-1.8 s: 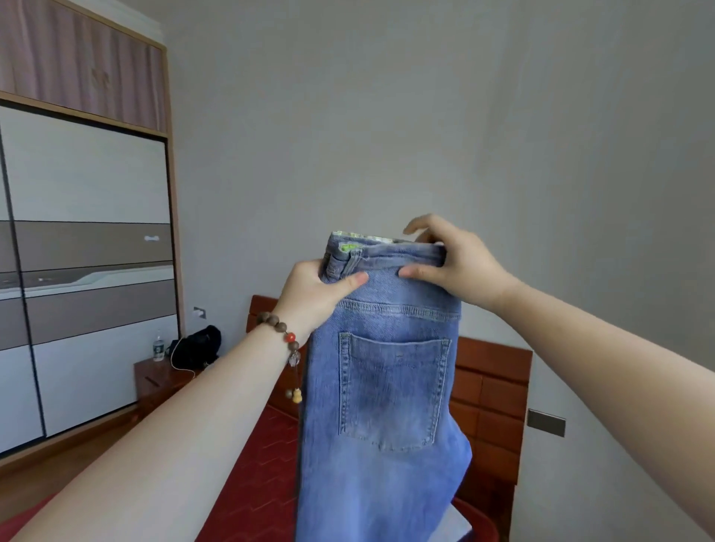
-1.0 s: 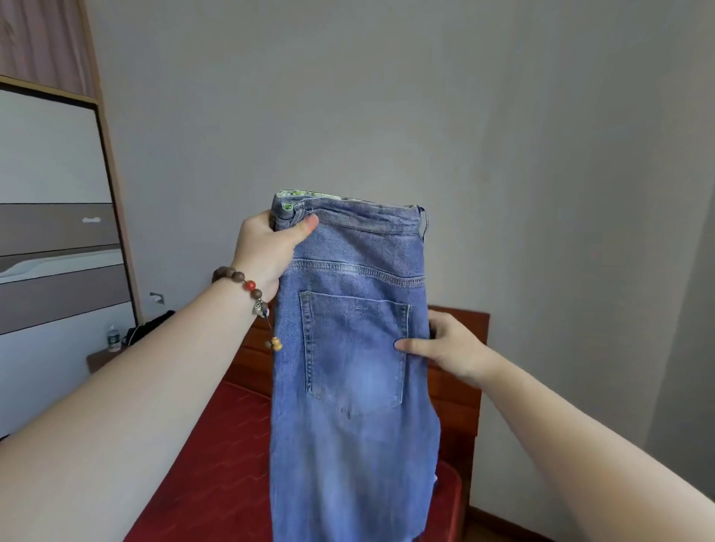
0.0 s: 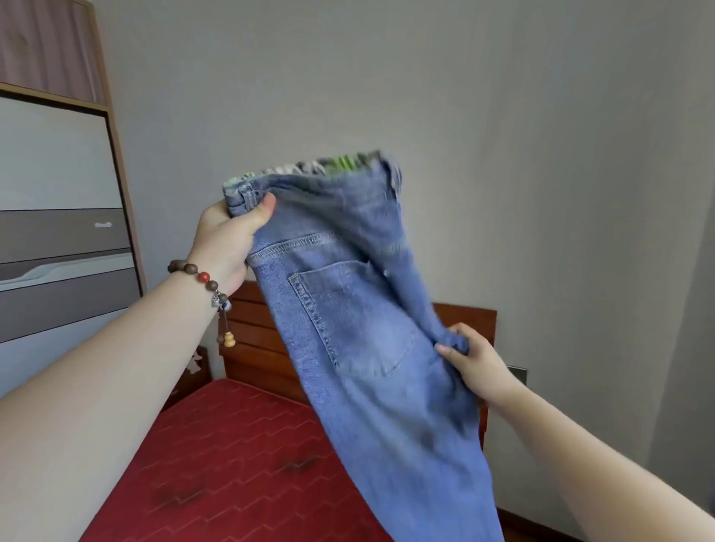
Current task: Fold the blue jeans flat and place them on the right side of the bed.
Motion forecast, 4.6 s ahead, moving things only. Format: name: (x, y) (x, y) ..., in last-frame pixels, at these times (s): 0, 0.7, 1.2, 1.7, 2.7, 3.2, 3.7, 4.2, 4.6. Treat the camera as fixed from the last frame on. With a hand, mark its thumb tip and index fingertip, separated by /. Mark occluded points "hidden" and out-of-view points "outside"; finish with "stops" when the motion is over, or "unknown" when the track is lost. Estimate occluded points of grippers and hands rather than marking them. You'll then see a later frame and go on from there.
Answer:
blue jeans: (374, 358) (458, 453) outside outside outside outside outside outside outside
left hand: (273, 199)/(272, 199) (402, 258)/(396, 266) (528, 324)/(517, 357) (552, 477)/(541, 529) (208, 512)/(200, 525) outside outside outside outside
right hand: (441, 339)/(448, 342) (522, 437)/(525, 412) (687, 336)/(700, 332) (708, 409)/outside (282, 457)/(291, 462) (258, 499)/(267, 487) (266, 541)/(276, 535) (243, 534)/(238, 515) outside

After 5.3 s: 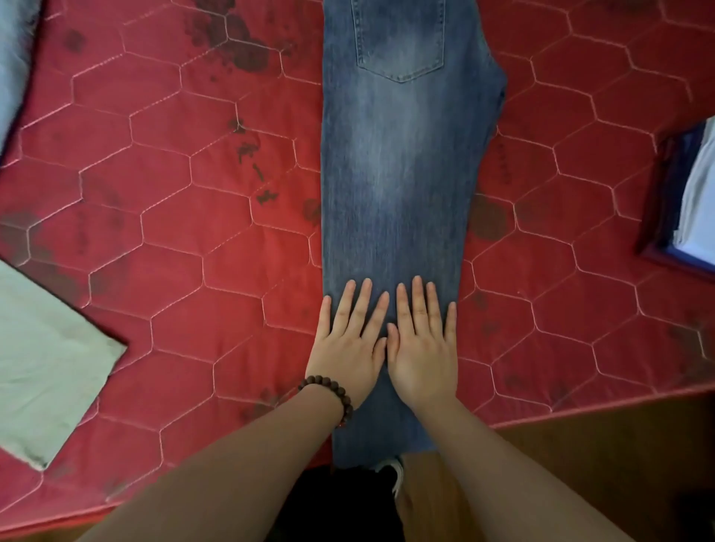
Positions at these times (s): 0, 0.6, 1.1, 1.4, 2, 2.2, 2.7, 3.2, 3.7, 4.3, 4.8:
blue jeans: (397, 196) (400, 233) (400, 256) (401, 296) (414, 199) (412, 117) (402, 122) (406, 192) (406, 179) stops
left hand: (382, 332)/(377, 290) (362, 442)/(351, 394) (358, 457)/(350, 466) (352, 501)/(335, 476) (336, 401)/(356, 399) (348, 193)/(357, 211) (349, 281)/(352, 289) (349, 345)/(353, 350) (345, 238)/(339, 228) (358, 217)/(352, 215) (351, 209)/(347, 216)
right hand: (396, 322)/(407, 287) (414, 436)/(441, 394) (431, 442)/(428, 459) (435, 494)/(453, 440) (481, 426)/(469, 401) (480, 201)/(462, 208) (425, 284)/(420, 287) (425, 352)/(425, 354) (446, 248)/(450, 228) (434, 224)/(440, 234) (435, 216)/(438, 222)

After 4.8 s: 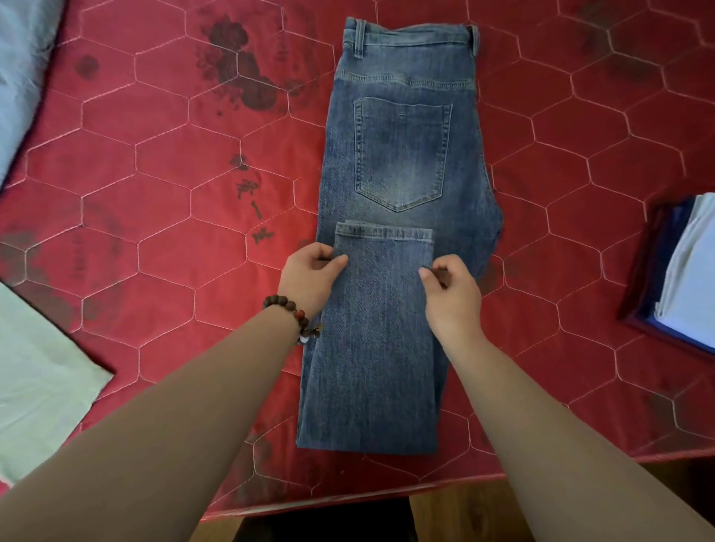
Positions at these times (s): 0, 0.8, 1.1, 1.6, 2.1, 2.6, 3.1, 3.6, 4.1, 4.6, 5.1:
blue jeans: (398, 235) (395, 237) (398, 249) (397, 256) (397, 252) (399, 223) (411, 227) (415, 180) (417, 166) (417, 174) (413, 183)
left hand: (344, 255)/(340, 261) (293, 338)/(317, 394) (314, 395)/(317, 412) (335, 394)/(335, 361) (354, 412)/(342, 361) (373, 271)/(359, 229) (377, 172)/(366, 136) (376, 180)/(365, 145) (377, 180)/(365, 145) (362, 163)/(338, 134) (341, 133)/(342, 141)
right hand: (425, 268)/(428, 274) (420, 353)/(411, 368) (414, 411)/(415, 414) (397, 383)/(406, 350) (392, 403)/(410, 362) (393, 274)/(405, 238) (388, 162)/(385, 129) (393, 84)/(398, 50) (399, 72)/(397, 56) (399, 67)/(428, 55) (398, 55)/(428, 61)

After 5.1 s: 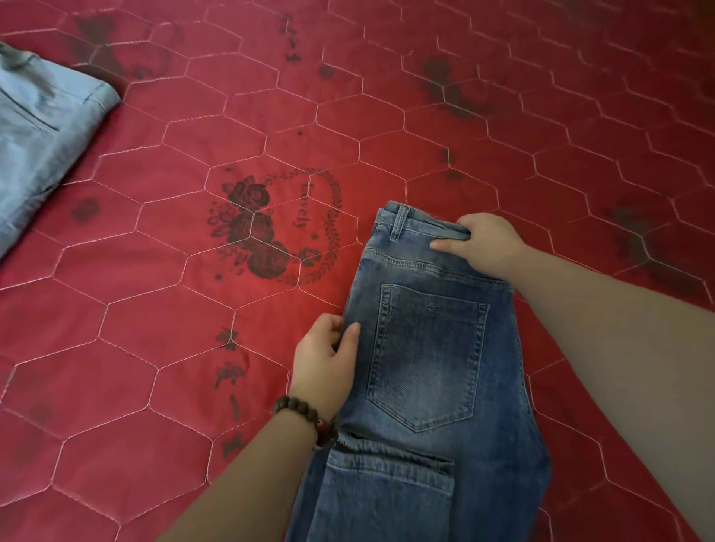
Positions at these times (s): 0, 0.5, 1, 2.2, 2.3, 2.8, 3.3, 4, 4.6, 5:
blue jeans: (436, 391) (426, 396) (415, 422) (417, 497) (423, 478) (416, 479) (428, 494) (417, 467) (415, 438) (416, 425)
left hand: (355, 321)/(354, 331) (350, 324)/(354, 329) (352, 323)/(350, 329) (328, 478)/(337, 454) (376, 526)/(390, 475) (298, 535)/(329, 481) outside (339, 508)/(346, 515) (338, 400)/(340, 415) (339, 381)/(342, 387)
right hand: (426, 239)/(457, 247) (370, 276)/(386, 244) (419, 334)/(429, 292) (502, 487)/(507, 444) (419, 515)/(415, 461) outside/(485, 524) outside outside/(450, 536) (474, 415)/(470, 405) (473, 393)/(468, 390)

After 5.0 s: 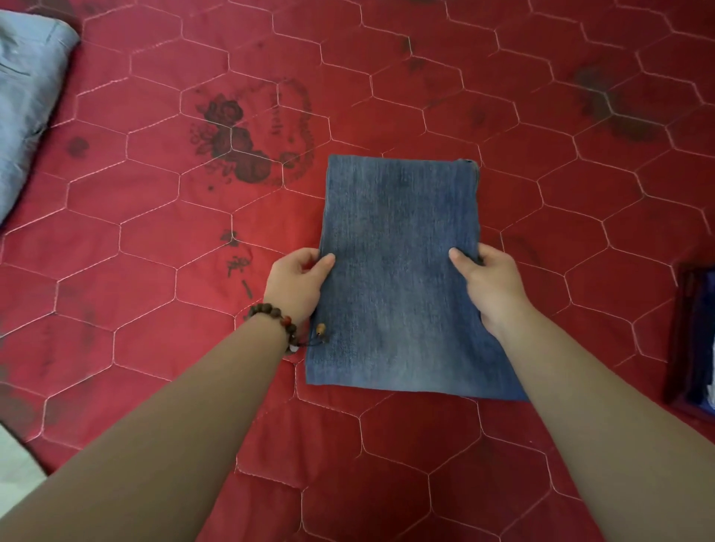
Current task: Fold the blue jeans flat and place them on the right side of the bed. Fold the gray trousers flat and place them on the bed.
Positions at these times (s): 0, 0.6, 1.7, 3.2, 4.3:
blue jeans: (402, 279) (405, 271) (394, 278) (465, 317) (480, 282)
left hand: (331, 253)/(335, 261) (321, 358)/(314, 362) (392, 337)/(375, 284) (431, 343)/(403, 285) outside
right hand: (448, 246)/(443, 243) (487, 353)/(488, 353) (415, 279)/(406, 236) (571, 347)/(622, 337) outside/(349, 477)

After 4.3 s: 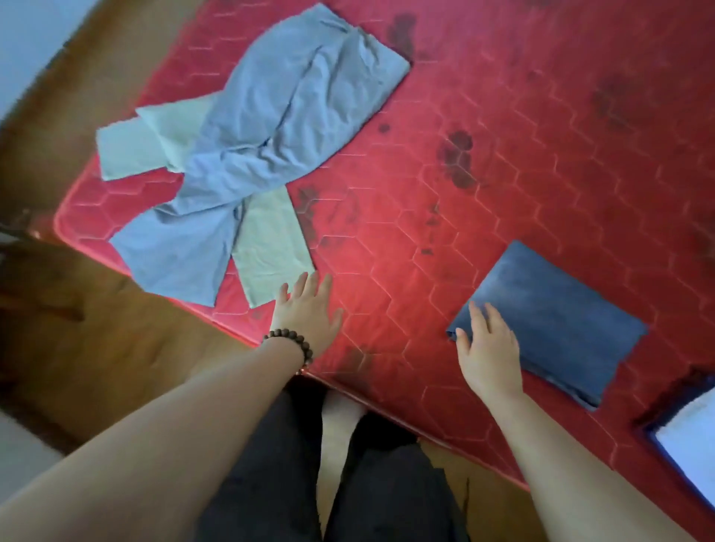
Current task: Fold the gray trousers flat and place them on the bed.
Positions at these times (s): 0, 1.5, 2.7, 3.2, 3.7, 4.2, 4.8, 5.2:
gray trousers: (266, 145) (220, 131) (262, 157) (276, 156) (245, 127) (202, 117) (132, 104) outside
left hand: (341, 304)/(327, 269) (239, 191)/(239, 191) (304, 154)/(300, 120) (309, 161)/(306, 132) (293, 131)/(299, 127) (236, 128)/(230, 127) outside unknown
right hand: (460, 333)/(475, 307) (255, 193)/(255, 192) (334, 164)/(350, 145) (364, 156)/(369, 150) (299, 148)/(299, 126) (252, 138)/(259, 130) (226, 32)/(228, 16) outside

